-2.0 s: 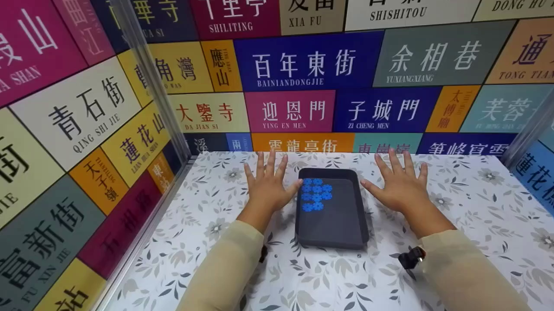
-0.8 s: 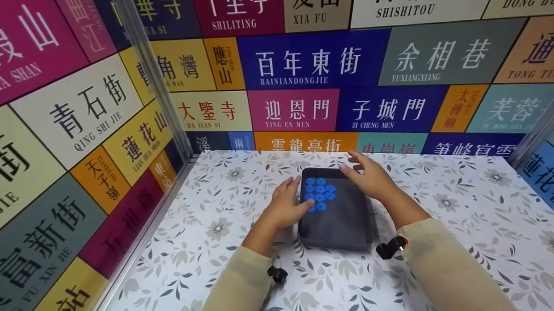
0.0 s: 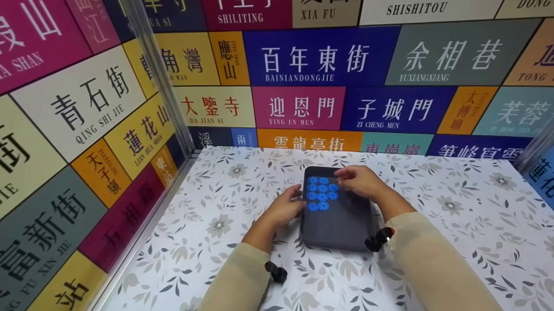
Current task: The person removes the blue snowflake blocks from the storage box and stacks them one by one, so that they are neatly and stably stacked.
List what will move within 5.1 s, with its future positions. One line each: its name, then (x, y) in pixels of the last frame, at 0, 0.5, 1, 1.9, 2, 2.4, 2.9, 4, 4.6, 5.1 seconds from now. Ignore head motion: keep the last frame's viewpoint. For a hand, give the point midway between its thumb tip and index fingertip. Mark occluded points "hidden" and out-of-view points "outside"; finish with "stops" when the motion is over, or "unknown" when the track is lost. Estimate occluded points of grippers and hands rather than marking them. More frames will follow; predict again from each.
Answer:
blue snowflake block: (332, 195) (332, 195) (332, 195) (333, 195) (333, 194) (335, 187) (353, 185) (389, 202) stops
right hand: (341, 176) (339, 184) (337, 188) (338, 192) (338, 191) (341, 180) (359, 178) (394, 194) (397, 195) (384, 185)

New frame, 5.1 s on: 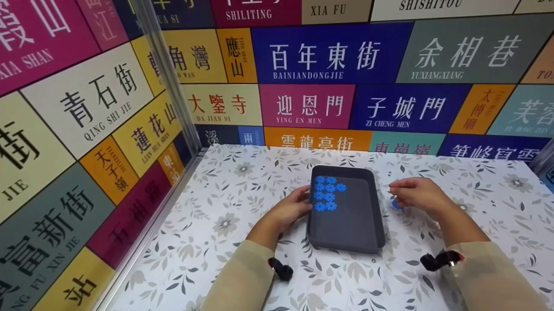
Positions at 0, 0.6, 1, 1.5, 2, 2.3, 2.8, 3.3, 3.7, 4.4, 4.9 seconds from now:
blue snowflake block: (341, 187) (341, 187) (341, 187) (341, 187) (341, 187) (340, 186) (341, 186) (342, 177) (354, 174) (387, 187) (398, 199)
right hand: (393, 185) (365, 173) (354, 168) (347, 170) (344, 178) (345, 181) (345, 182) (348, 171) (360, 167) (392, 178) (404, 188)

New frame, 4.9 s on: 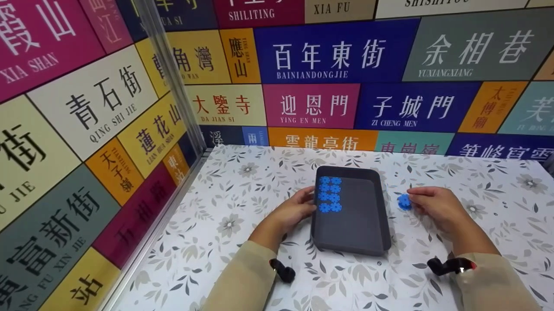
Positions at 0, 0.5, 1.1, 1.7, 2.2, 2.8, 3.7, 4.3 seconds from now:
right hand: (411, 189) (412, 195) (411, 194) (393, 185) (368, 180) (345, 179) (342, 198) (342, 203)

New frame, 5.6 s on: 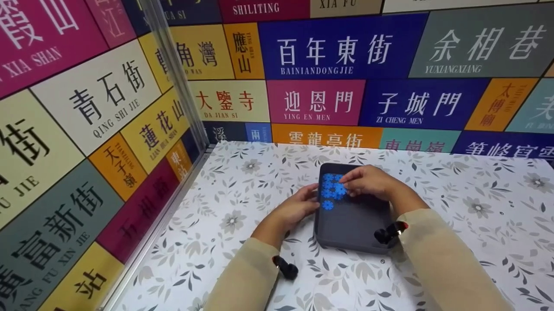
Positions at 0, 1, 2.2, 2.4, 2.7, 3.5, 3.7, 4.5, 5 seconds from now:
blue snowflake block: (340, 189) (397, 187) (408, 201) stops
right hand: (347, 181) (403, 178) (417, 191) (414, 186) (406, 177) (359, 166) (354, 163) (343, 171) (342, 182)

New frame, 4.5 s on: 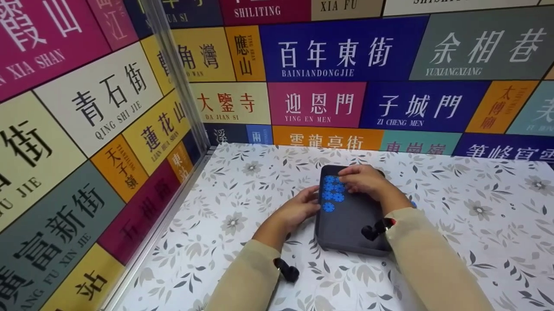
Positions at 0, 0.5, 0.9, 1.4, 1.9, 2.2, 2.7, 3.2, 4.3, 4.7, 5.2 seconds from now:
blue snowflake block: (338, 198) (338, 198) (338, 198) (338, 198) (338, 196) (339, 195) (339, 176) (358, 175) (408, 198) (409, 202) (410, 204)
right hand: (344, 173) (343, 184) (342, 190) (343, 194) (345, 191) (346, 185) (347, 167) (366, 167) (415, 189) (415, 194) (416, 194)

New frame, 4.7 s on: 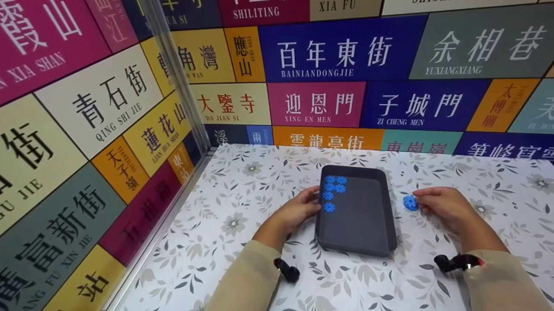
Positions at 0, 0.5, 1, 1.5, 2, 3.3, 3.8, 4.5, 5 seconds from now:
right hand: (416, 194) (418, 194) (409, 182) (384, 178) (362, 172) (347, 177) (345, 183) (345, 186) (346, 182)

